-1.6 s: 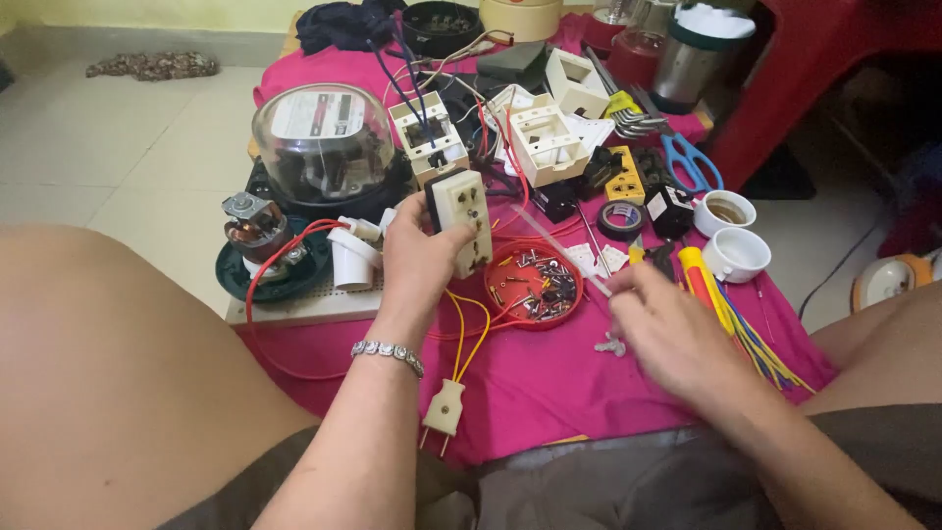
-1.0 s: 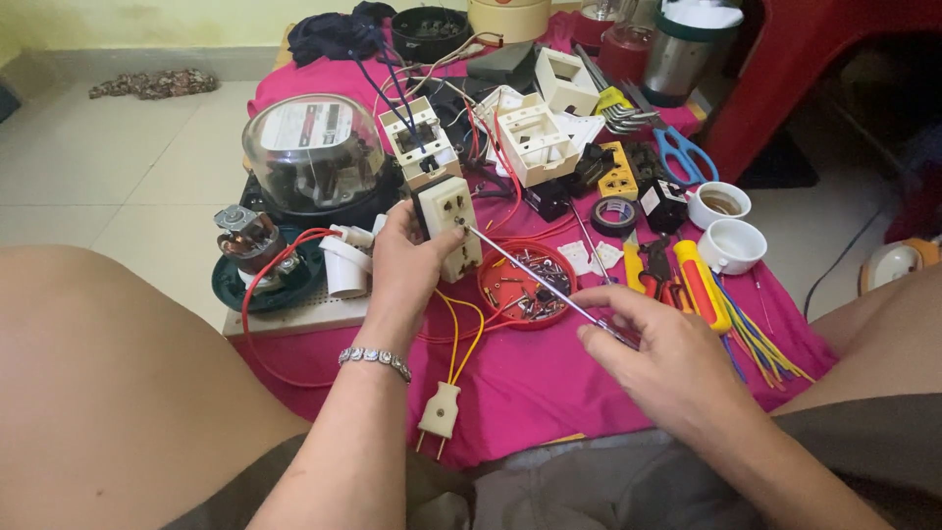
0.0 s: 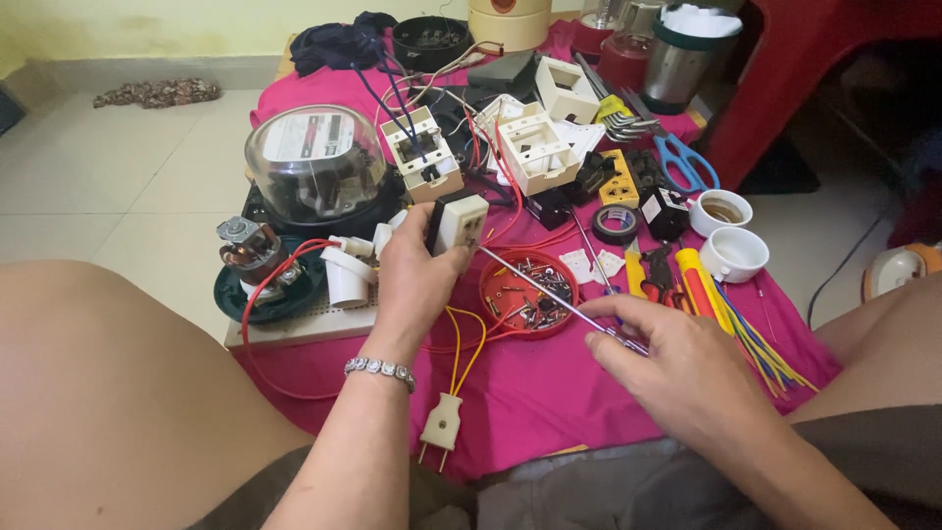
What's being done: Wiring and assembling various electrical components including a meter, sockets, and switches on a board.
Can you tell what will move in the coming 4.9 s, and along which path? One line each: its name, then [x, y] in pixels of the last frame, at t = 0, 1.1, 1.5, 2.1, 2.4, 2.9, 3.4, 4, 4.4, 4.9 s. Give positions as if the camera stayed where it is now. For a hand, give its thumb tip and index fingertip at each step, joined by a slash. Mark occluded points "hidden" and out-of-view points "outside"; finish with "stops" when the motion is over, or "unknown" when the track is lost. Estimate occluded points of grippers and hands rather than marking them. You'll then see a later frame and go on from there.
cream socket box with black base: [456, 225] [466, 229] [463, 228] [453, 224] [452, 215] [440, 207] stops
long red-handled screwdriver: [592, 321] [588, 320] [590, 316] [581, 315] [578, 326] [571, 302] [565, 319] [563, 319] [565, 315] [567, 309]
left hand: [461, 256]/[447, 214] [468, 250]/[452, 215] [472, 247]/[447, 214] [461, 247]/[438, 208] [459, 241]/[439, 199] [449, 234]/[431, 193] stops
right hand: [600, 342]/[588, 324] [601, 348]/[589, 320] [605, 344]/[596, 311] [591, 340]/[580, 312] [603, 324]/[568, 318] [596, 333]/[586, 309] [580, 348]/[574, 327] [595, 327]/[577, 347] [591, 330]/[568, 314] [586, 338]/[571, 316]

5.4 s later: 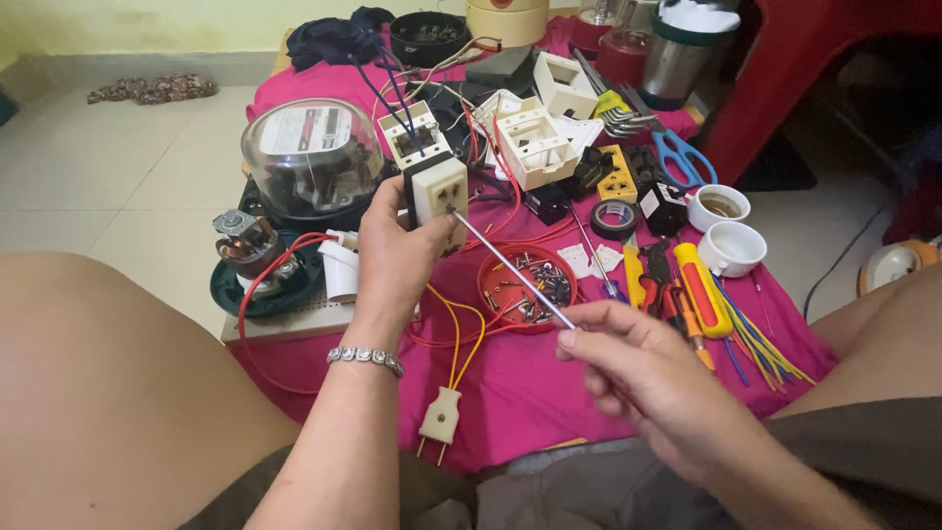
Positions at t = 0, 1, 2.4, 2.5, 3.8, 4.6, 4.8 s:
right hand: [571, 341]/[556, 326] [588, 325]/[553, 321] [578, 333]/[553, 307] [589, 329]/[548, 309] [589, 336]/[578, 304] [573, 343]/[558, 310] [583, 328]/[556, 305]

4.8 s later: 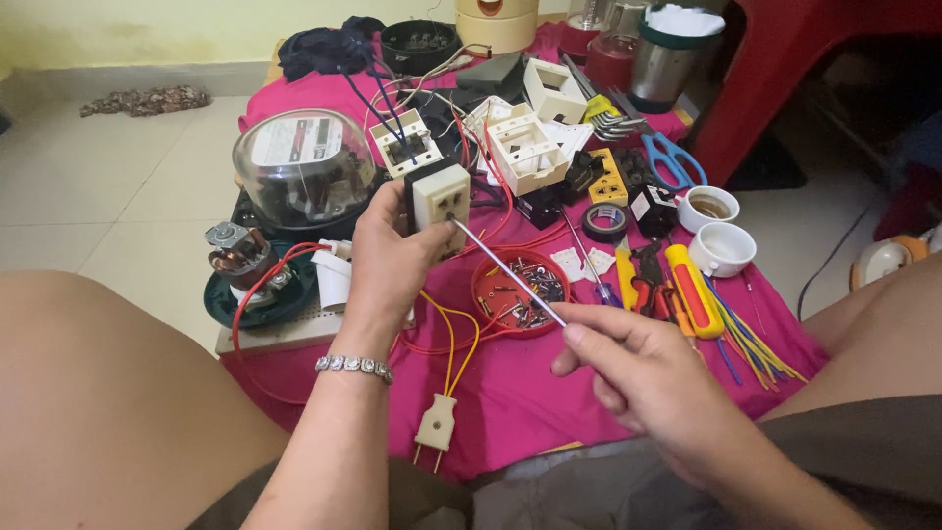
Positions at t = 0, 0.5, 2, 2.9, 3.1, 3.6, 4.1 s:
right hand: [578, 334]/[550, 310] [572, 341]/[557, 321] [602, 318]/[550, 327] [593, 326]/[574, 341] [580, 339]/[567, 312] [596, 315]/[580, 321] [590, 322]/[554, 306]

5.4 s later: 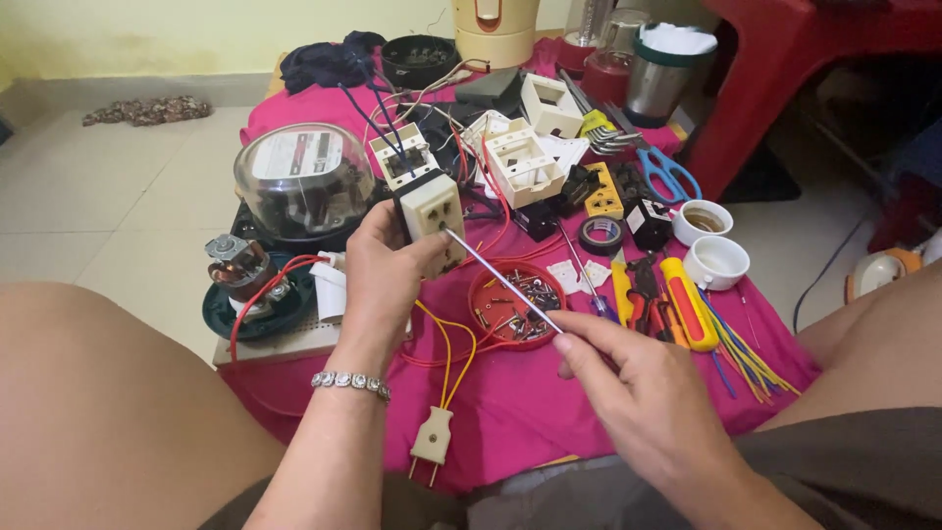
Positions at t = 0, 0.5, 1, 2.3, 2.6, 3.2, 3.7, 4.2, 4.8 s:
cream socket box with black base: [431, 216] [434, 220] [414, 222] [299, 198] [320, 187] [364, 208] [356, 216] [362, 238] [345, 257]
long red-handled screwdriver: [551, 322] [550, 329] [552, 303] [607, 299] [616, 286] [610, 234] [620, 230] [644, 232] [628, 248]
left hand: [440, 242]/[426, 209] [442, 245]/[431, 205] [422, 234]/[400, 206] [318, 208]/[263, 181] [336, 197]/[299, 159] [384, 217]/[358, 170] [363, 225]/[356, 206] [373, 252]/[376, 230] [469, 279]/[472, 259]
right hand: [568, 349]/[551, 327] [593, 328]/[544, 337] [580, 313]/[551, 318] [616, 315]/[606, 303] [623, 302]/[619, 289] [604, 259]/[621, 225] [625, 246]/[641, 230] [649, 241]/[657, 232] [608, 249]/[614, 242]

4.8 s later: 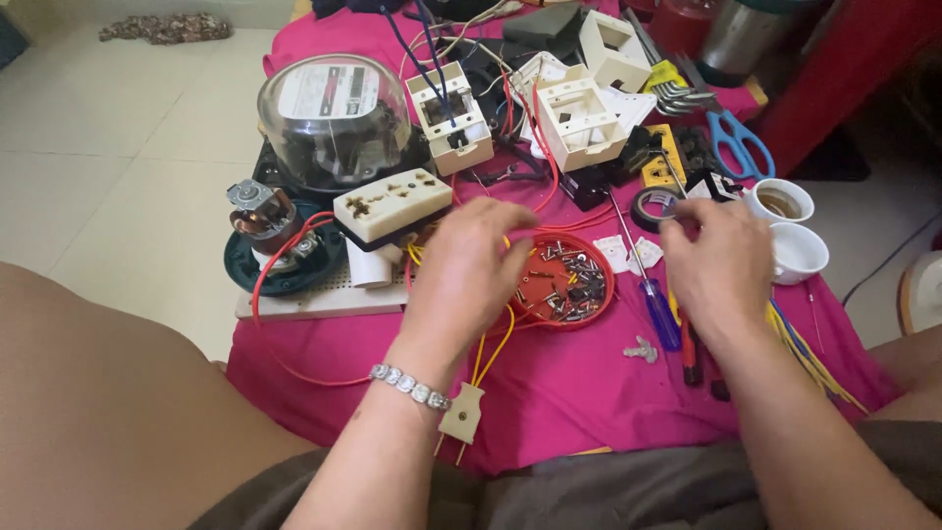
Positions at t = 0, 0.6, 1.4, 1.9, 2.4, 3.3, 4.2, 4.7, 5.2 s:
cream socket box with black base: [393, 208] [393, 208] [393, 208] [393, 208] [393, 208] [393, 208] [460, 242] [367, 195] [370, 194]
pair of red wires: [543, 203] [543, 203] [536, 207] [529, 203] [507, 206] [504, 208] [514, 182] stops
left hand: [524, 245]/[529, 224] [543, 276]/[552, 262] [538, 277]/[550, 262] [534, 230]/[543, 250] [530, 221]/[531, 230] [545, 231]/[542, 238] [465, 252]/[457, 225] [333, 187]/[359, 156] [445, 224]/[444, 175]
right hand: [672, 224]/[678, 217] [591, 225]/[587, 218] [582, 213]/[583, 218] [581, 204]/[575, 202] [569, 252]/[557, 240] [555, 273]/[551, 274] [587, 230]/[584, 239] stops

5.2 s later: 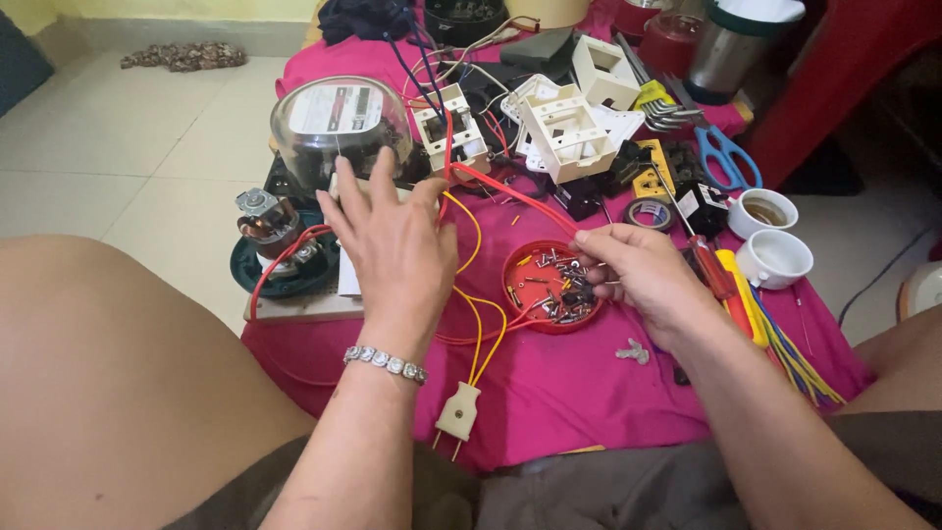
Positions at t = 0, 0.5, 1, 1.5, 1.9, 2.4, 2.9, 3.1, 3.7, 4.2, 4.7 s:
pair of red wires: [512, 193] [467, 192] [452, 207] stops
left hand: [445, 235]/[443, 188] [571, 261]/[560, 244] [550, 263]/[555, 258] [544, 271]/[550, 267] [545, 264]/[551, 260] [544, 253]/[553, 251] [543, 257]/[552, 255] [544, 257]/[554, 255] [550, 267]/[554, 260] [544, 252]/[546, 242] [547, 252]/[548, 249]
right hand: [578, 236]/[577, 245] [584, 260]/[574, 265] [576, 259]/[578, 248] [582, 252]/[581, 261] [588, 241]/[580, 251] [603, 216]/[592, 234] [587, 230]/[583, 240] [587, 226]/[581, 238] [590, 227]/[590, 242] [580, 234]/[575, 273] [592, 256]/[587, 263]

